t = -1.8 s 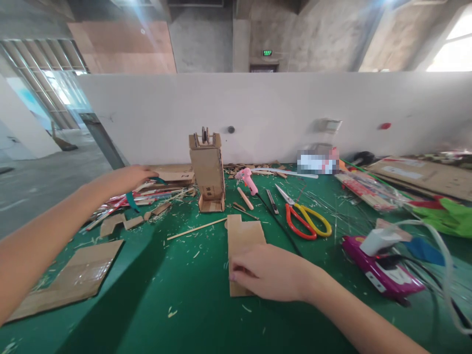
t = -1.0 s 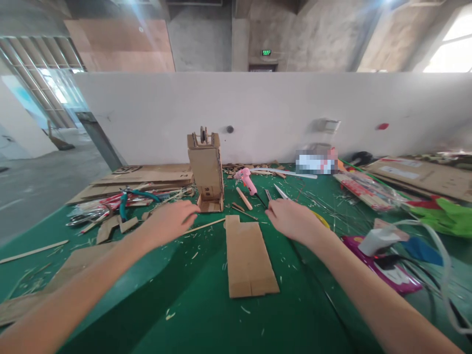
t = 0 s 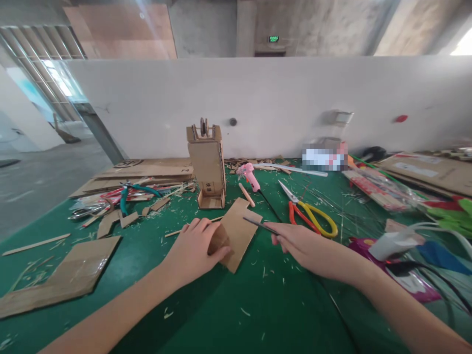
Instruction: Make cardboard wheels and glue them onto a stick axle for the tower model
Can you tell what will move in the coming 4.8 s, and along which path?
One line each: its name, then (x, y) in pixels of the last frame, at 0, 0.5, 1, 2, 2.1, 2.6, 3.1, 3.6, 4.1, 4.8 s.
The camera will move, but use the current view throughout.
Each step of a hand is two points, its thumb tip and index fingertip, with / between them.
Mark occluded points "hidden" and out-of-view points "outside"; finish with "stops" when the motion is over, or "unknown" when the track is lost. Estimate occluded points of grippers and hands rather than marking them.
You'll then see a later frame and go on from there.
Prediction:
notched cardboard sheet: (235, 234) (236, 246) (236, 248) hidden hidden (236, 251) stops
slim utility knife: (262, 225) (248, 237) (244, 239) (245, 244) (245, 244) (246, 245) (247, 246) (250, 246) (250, 247) (253, 249)
left hand: (227, 247)/(223, 226) (215, 250)/(222, 224) (220, 263)/(227, 228) unknown
right hand: (279, 236)/(263, 230) (262, 234)/(276, 238) (259, 237)/(271, 240) (277, 252)/(261, 245) (277, 251)/(262, 246) (280, 252)/(266, 248) (284, 256)/(265, 249) (286, 257)/(266, 247) (284, 258)/(267, 250) (293, 261)/(274, 255)

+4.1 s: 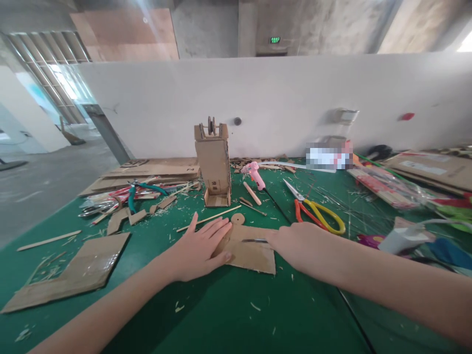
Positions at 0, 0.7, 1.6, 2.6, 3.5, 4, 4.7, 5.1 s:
notched cardboard sheet: (244, 247) (243, 248) (247, 246) (221, 185) (238, 210) stops
slim utility knife: (261, 241) (263, 242) (286, 219) hidden hidden hidden hidden hidden
left hand: (230, 255)/(235, 224) (231, 256)/(236, 224) (232, 256)/(237, 223) (226, 192)/(223, 184) (236, 208)/(238, 207) stops
right hand: (293, 254)/(275, 246) (302, 257)/(282, 251) (325, 228)/(305, 227) (247, 190)/(234, 187) (243, 217)/(236, 211) (245, 217)/(239, 215) stops

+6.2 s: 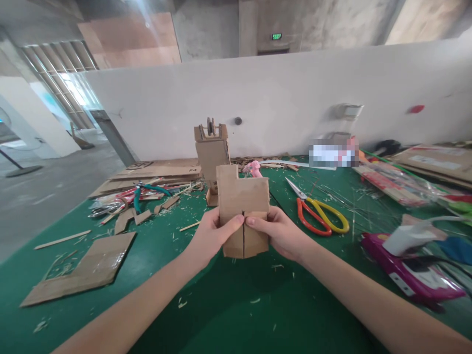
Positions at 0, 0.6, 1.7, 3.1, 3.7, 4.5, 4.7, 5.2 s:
notched cardboard sheet: (243, 210) (242, 214) (242, 229) (231, 233) (204, 234) (138, 234) stops
small cardboard rectangle: hidden hidden hidden hidden (268, 199) (250, 208) (233, 191) (230, 201)
left hand: (244, 214)/(245, 211) (240, 205)/(240, 205) (225, 204)/(236, 201) (238, 212)/(240, 224) (224, 214)/(222, 207) (257, 210)/(253, 210) (239, 197)/(234, 192) (229, 199)/(233, 193)
right hand: (248, 221)/(241, 215) (244, 220)/(238, 215) (260, 221)/(251, 226) (243, 220)/(233, 212) (256, 203)/(254, 199) (269, 208)/(248, 197) (287, 203)/(276, 192) (320, 223)/(319, 217)

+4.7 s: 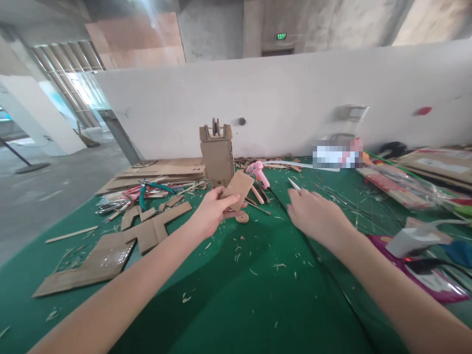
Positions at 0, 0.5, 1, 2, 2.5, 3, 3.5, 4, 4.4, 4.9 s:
small cardboard rectangle: (237, 191) (234, 200) (221, 195) (230, 178) (193, 167) (200, 182) (193, 180) (198, 183) (214, 194) (217, 196)
red and yellow scissors: (298, 189) (314, 207) (314, 208) (313, 213) (293, 238) (254, 289) stops
pink hot glue gun: (257, 172) (257, 172) (257, 172) (257, 172) (257, 172) (257, 172) (245, 181) (275, 163) (269, 167) (271, 167)
left hand: (242, 196)/(238, 192) (233, 198)/(237, 193) (225, 195)/(225, 190) (231, 180)/(229, 180) (198, 174)/(194, 175) (203, 186)/(199, 187) (195, 185)/(190, 187) (202, 189)/(197, 188) (219, 201)/(216, 197) (220, 203)/(216, 198)
right hand: (290, 203)/(280, 192) (323, 224)/(321, 218) unknown

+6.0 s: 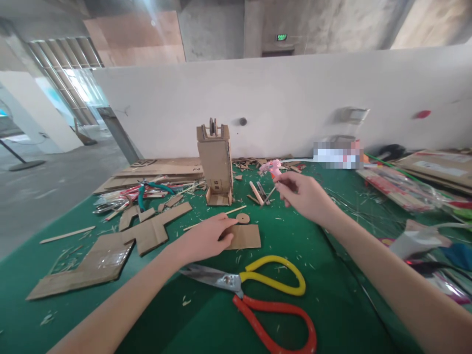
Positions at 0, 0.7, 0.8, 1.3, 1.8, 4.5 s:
long metal nail: (271, 193) (258, 227) (257, 230) (259, 239) (259, 237) (248, 227)
left hand: (234, 235)/(241, 224) (242, 251)/(239, 231) (242, 251)/(239, 232) (243, 252)/(239, 234) (243, 253)/(240, 234) (237, 252)/(238, 236)
right hand: (277, 187)/(274, 188) (254, 193)/(268, 212) (253, 195)/(267, 212) (249, 206)/(261, 220) (248, 208)/(263, 220) (241, 192)/(254, 204)

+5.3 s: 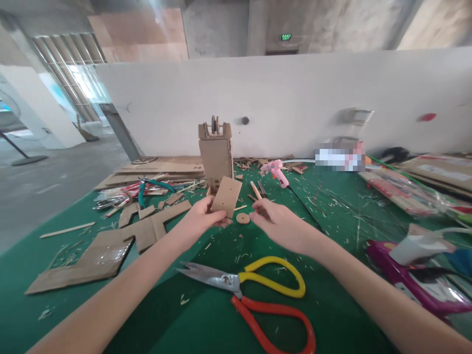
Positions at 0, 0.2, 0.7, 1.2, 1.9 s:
small cardboard rectangle: (226, 198) (220, 195) (211, 184) (202, 172) (207, 179)
red and yellow scissors: (255, 293) (255, 291) (257, 290) (275, 250) (270, 239)
long metal nail: (284, 227) (294, 228) stops
left hand: (230, 212)/(228, 202) (228, 210)/(225, 200) (215, 194)/(216, 187) (199, 177)/(199, 176) (205, 185)/(203, 185)
right hand: (252, 215)/(254, 215) (270, 282)/(265, 272) (294, 309)/(276, 293) (285, 276)/(292, 274) (263, 270)/(273, 256)

